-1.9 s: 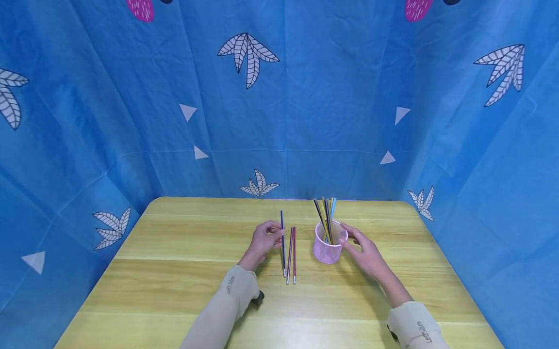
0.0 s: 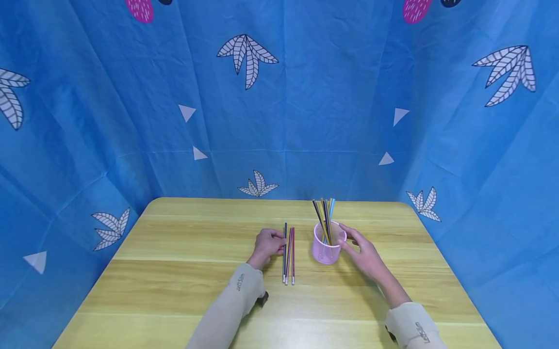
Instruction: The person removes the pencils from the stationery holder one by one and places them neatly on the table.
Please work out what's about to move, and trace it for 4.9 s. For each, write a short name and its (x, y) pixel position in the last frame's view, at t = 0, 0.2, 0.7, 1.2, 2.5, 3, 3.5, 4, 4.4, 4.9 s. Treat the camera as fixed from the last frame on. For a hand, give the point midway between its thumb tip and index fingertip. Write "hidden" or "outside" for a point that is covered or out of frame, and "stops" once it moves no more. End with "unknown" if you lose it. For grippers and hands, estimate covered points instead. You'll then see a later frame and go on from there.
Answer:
left hand: (288, 238) (288, 238) (289, 240) (289, 240) (288, 241) (291, 232) (309, 218) (317, 215) stops

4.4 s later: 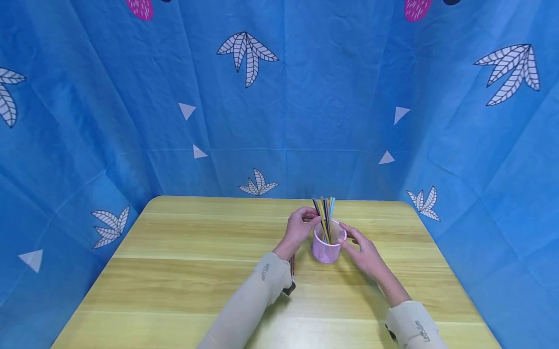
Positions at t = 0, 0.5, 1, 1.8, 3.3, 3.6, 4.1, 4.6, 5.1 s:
dark blue pencil: (322, 224) (321, 225) (320, 224) (315, 218) (309, 212) (307, 210) (304, 208) (300, 207) (295, 206)
left hand: (321, 215) (319, 216) (318, 215) (313, 208) (304, 201) (302, 200) (299, 198) (296, 197) (291, 196)

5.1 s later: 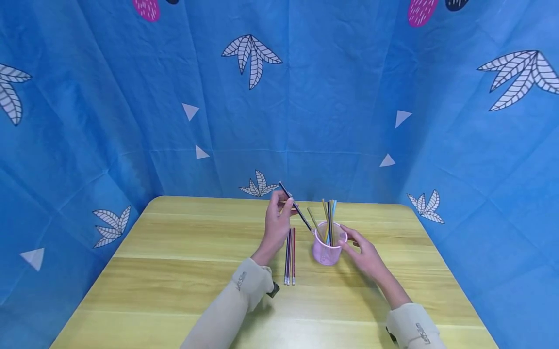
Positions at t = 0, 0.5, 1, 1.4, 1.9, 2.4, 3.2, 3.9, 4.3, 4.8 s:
dark blue pencil: (297, 208) (291, 211) (285, 216) (279, 222) (279, 230) (276, 234) (275, 243) (277, 249) stops
left hand: (293, 198) (290, 199) (285, 203) (279, 208) (280, 214) (278, 219) (277, 227) (280, 231) (282, 233) (284, 234)

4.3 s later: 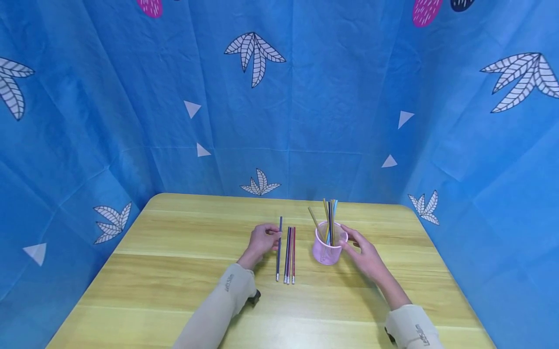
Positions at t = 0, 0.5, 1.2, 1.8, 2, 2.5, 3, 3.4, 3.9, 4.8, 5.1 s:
dark blue pencil: (279, 248) (282, 249) (283, 251) (283, 252) (284, 252) (285, 253) (285, 253) (286, 252) (285, 254) (283, 261) (283, 261)
left hand: (283, 232) (285, 233) (286, 236) (287, 236) (288, 236) (288, 236) (288, 237) (289, 237) (288, 238) (305, 224) (314, 221)

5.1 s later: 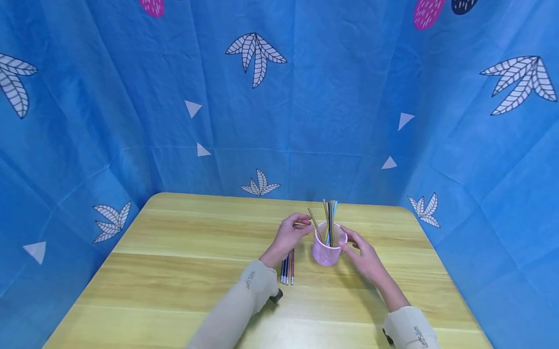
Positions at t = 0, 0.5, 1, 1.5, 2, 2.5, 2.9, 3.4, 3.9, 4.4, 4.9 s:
yellow pencil: (318, 230) (317, 230) (318, 230) (316, 226) (314, 221) (312, 219) (309, 218) (307, 216) (303, 215) (295, 215) (289, 215)
left hand: (314, 222) (318, 223) (318, 220) (315, 213) (311, 209) (308, 207) (305, 206) (302, 204) (295, 203) (289, 202) (283, 201)

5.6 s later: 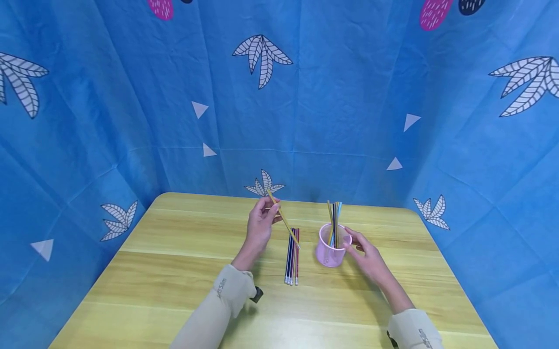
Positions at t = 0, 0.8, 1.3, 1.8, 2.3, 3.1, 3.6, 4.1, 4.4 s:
yellow pencil: (285, 221) (279, 233) (278, 241) (278, 245) (280, 248) (284, 250) (286, 252) stops
left hand: (281, 203) (283, 213) (281, 219) (283, 224) (286, 228) (288, 230) (291, 233) stops

